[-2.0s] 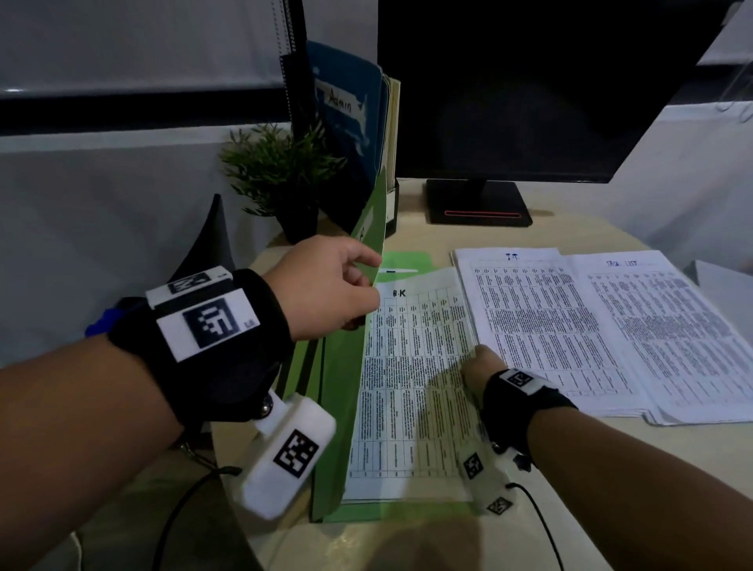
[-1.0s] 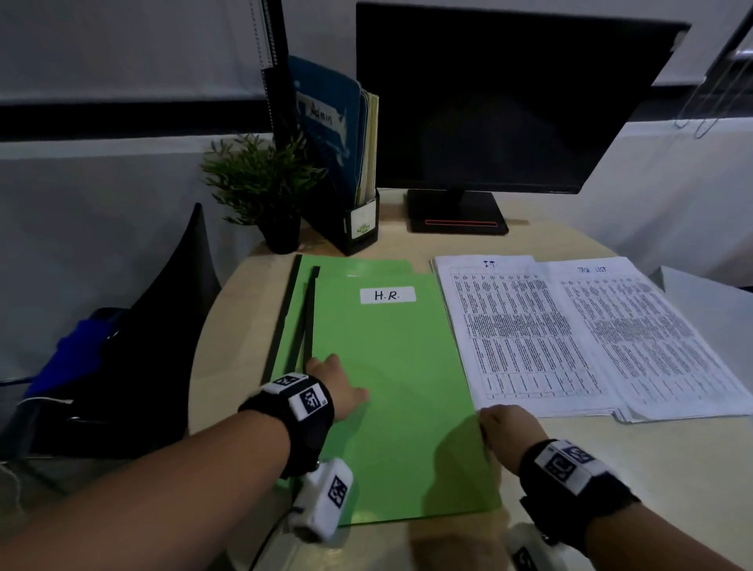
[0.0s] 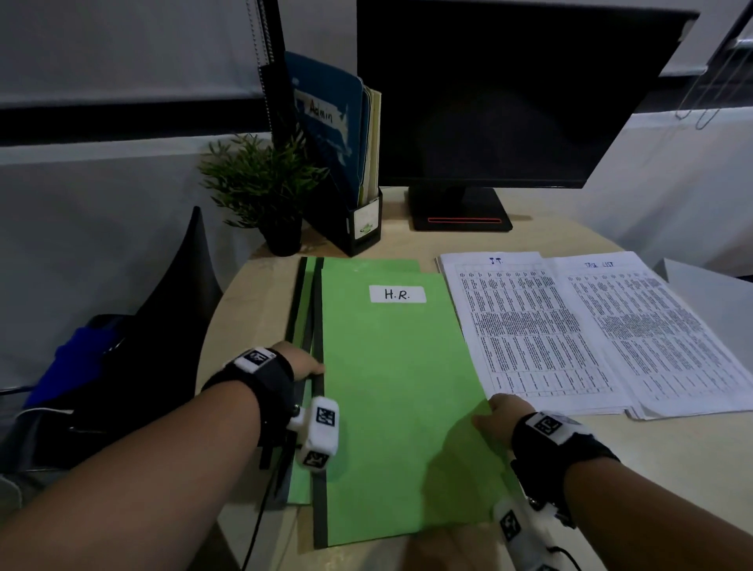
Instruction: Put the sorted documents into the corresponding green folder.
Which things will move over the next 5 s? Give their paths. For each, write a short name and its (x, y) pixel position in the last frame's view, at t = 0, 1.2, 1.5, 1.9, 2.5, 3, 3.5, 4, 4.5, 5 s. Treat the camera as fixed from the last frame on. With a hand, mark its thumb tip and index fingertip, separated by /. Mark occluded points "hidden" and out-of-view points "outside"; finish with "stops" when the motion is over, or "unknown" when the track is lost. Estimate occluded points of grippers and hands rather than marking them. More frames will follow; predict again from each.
green folder labeled H.R.: (402, 394) (398, 402) (396, 410) (440, 523) stops
green folder labeled I.T: (313, 330) (348, 170) (365, 178) (398, 391) (416, 365) stops
left hand: (322, 364)/(293, 366) (281, 209)/(272, 194) (282, 195)/(268, 183) (316, 372)/(309, 377) (413, 350)/(397, 330) (530, 380)/(498, 365) (520, 385)/(495, 391) (505, 368)/(489, 382) (538, 364)/(473, 363) (508, 356)/(471, 350)
right hand: (471, 414)/(487, 412) (474, 417)/(490, 413) (468, 416)/(488, 422) (484, 419)/(485, 432) (560, 390)/(573, 382) (656, 396)/(632, 373) (640, 403)/(615, 383) (639, 401)/(609, 378) (640, 402)/(608, 384) (640, 399)/(609, 384)

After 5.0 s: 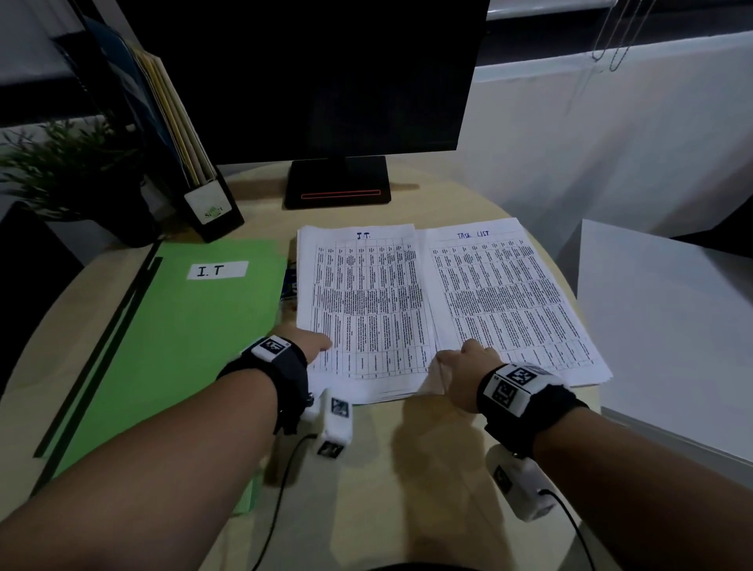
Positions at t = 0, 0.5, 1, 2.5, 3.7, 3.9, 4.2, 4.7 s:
green folder labeled I.T: (188, 353) (188, 353) (188, 353) (179, 352) outside outside outside (86, 342)
paper stack headed I.T: (365, 306) (351, 284) (364, 320) (375, 353) (180, 347) (179, 348) (171, 352) (141, 380)
left hand: (329, 342)/(303, 336) (298, 336)/(293, 300) (296, 387)/(293, 344) (235, 364)/(236, 362) (14, 279)/outside (15, 277)/outside (28, 278)/(0, 268) (121, 291)/(120, 298)
right hand: (455, 380)/(439, 364) (461, 371)/(451, 359) (441, 340)/(439, 345) (462, 366)/(448, 356) (277, 354)/(288, 341) (281, 363)/(287, 351) (266, 361)/(282, 345) (276, 322)/(287, 328)

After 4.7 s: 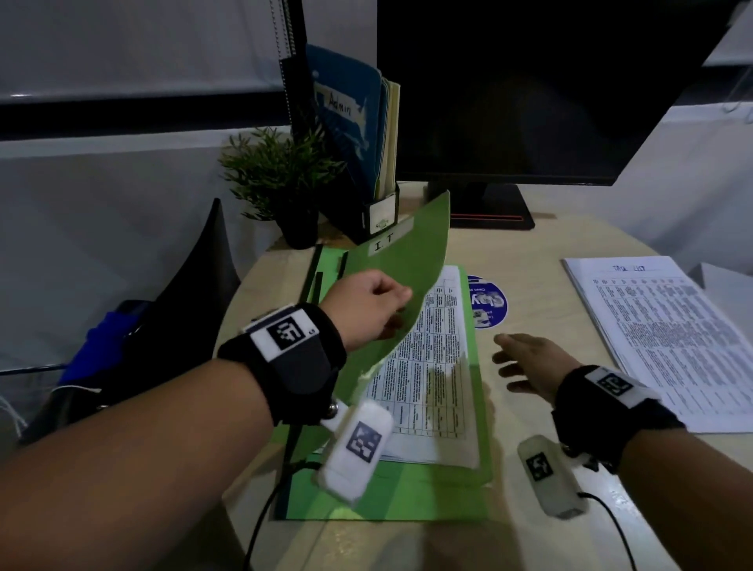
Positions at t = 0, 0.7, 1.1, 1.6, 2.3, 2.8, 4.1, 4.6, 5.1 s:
green folder labeled I.T: (388, 336) (395, 368) (392, 368) (406, 371) (426, 372) (418, 392) (483, 374) (520, 365) (520, 365)
green folder labeled TASK LIST: (329, 265) (329, 265) (329, 265) (329, 265) (329, 265) (349, 264) (358, 289) (493, 265) (506, 370)
left hand: (406, 291)/(407, 298) (379, 395)/(359, 376) (311, 370)/(293, 367) (335, 373)/(309, 369) (329, 368)/(317, 355) (319, 362)/(318, 371) (311, 265)/(303, 243) (416, 228)/(402, 217) (439, 359)/(415, 353)
right hand: (496, 335)/(490, 342) (443, 377)/(458, 389) (468, 390)/(470, 382) (488, 386)/(486, 378) (503, 365)/(503, 361) (487, 374)/(490, 369) (535, 381)/(552, 365) (552, 303)/(536, 320) (635, 385)/(646, 399)

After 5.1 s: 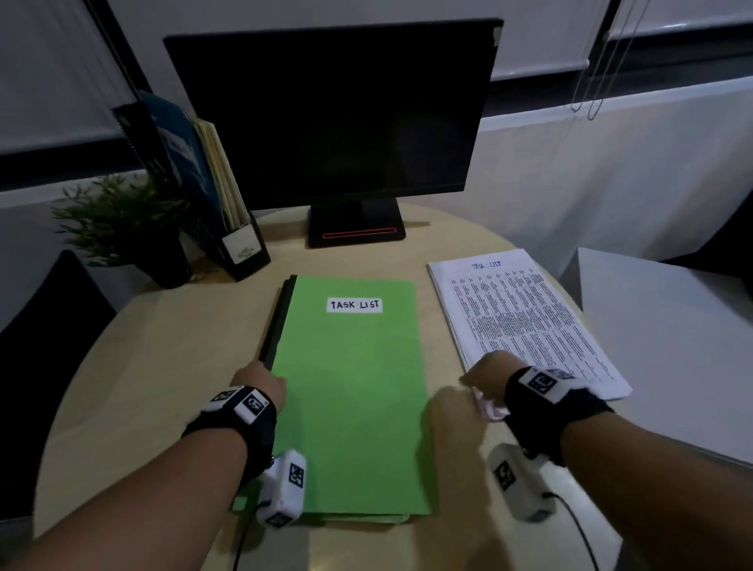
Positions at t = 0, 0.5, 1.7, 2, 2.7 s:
green folder labeled TASK LIST: (351, 383) (346, 374) (351, 370) (350, 365) (345, 380)
paper stack headed TASK LIST: (518, 324) (508, 327) (481, 344) (469, 341) (455, 297)
left hand: (280, 382)/(263, 379) (427, 397)/(372, 358) (422, 380)/(404, 344) (416, 377)/(398, 335) (377, 327)/(378, 299)
right hand: (462, 379)/(473, 391) (537, 364)/(581, 352) (522, 382)/(538, 382) (525, 364)/(543, 370) (529, 333)/(521, 321)

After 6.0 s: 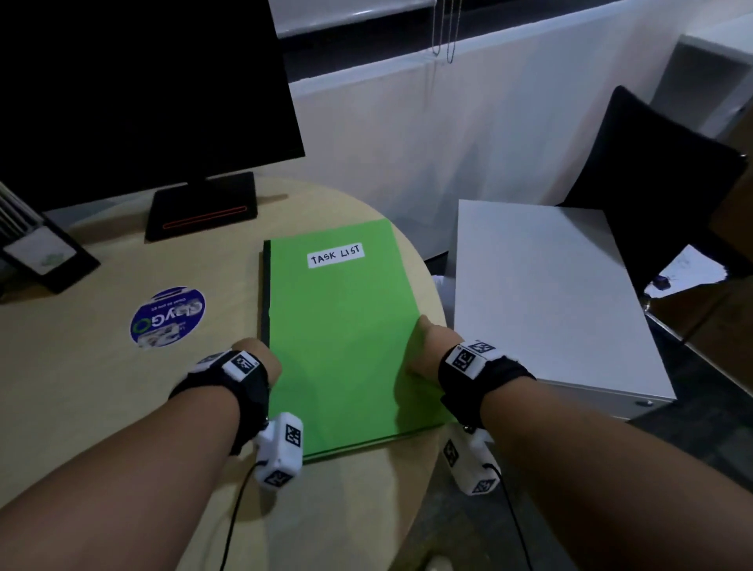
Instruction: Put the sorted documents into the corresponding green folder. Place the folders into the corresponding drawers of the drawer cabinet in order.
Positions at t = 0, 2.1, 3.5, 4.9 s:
green folder labeled TASK LIST: (344, 336) (344, 339) (311, 318) (311, 318)
white drawer labeled TASK LIST: (600, 403) (600, 403) (557, 397) (555, 405)
left hand: (273, 381)/(258, 379) (293, 340)/(277, 307) (477, 363)/(457, 368) (475, 363)/(445, 370)
right hand: (406, 364)/(420, 321) (411, 349)/(422, 343) (638, 387)/(658, 395) (643, 385)/(653, 415)

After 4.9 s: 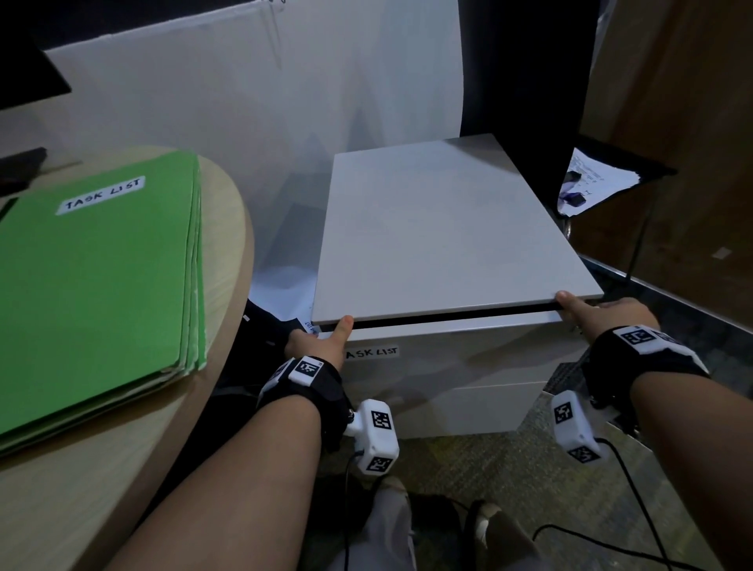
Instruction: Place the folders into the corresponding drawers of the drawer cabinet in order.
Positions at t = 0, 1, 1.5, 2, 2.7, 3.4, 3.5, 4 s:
white drawer labeled TASK LIST: (453, 341) (465, 373) (476, 447) (466, 475) (463, 469) (475, 510) (458, 503) outside
left hand: (346, 315)/(320, 338) (345, 336)/(329, 373) (357, 419)/(336, 388) (386, 301)/(385, 274) (413, 442)/(388, 312) (406, 506)/(399, 417) (398, 489)/(397, 421) (421, 422)/(400, 409)
right hand: (559, 288)/(585, 328) (479, 370)/(510, 352) (453, 413)/(495, 432) (484, 287)/(493, 265) (483, 323)/(481, 318) (488, 333)/(478, 319) (477, 339)/(474, 313) (384, 309)/(381, 289)

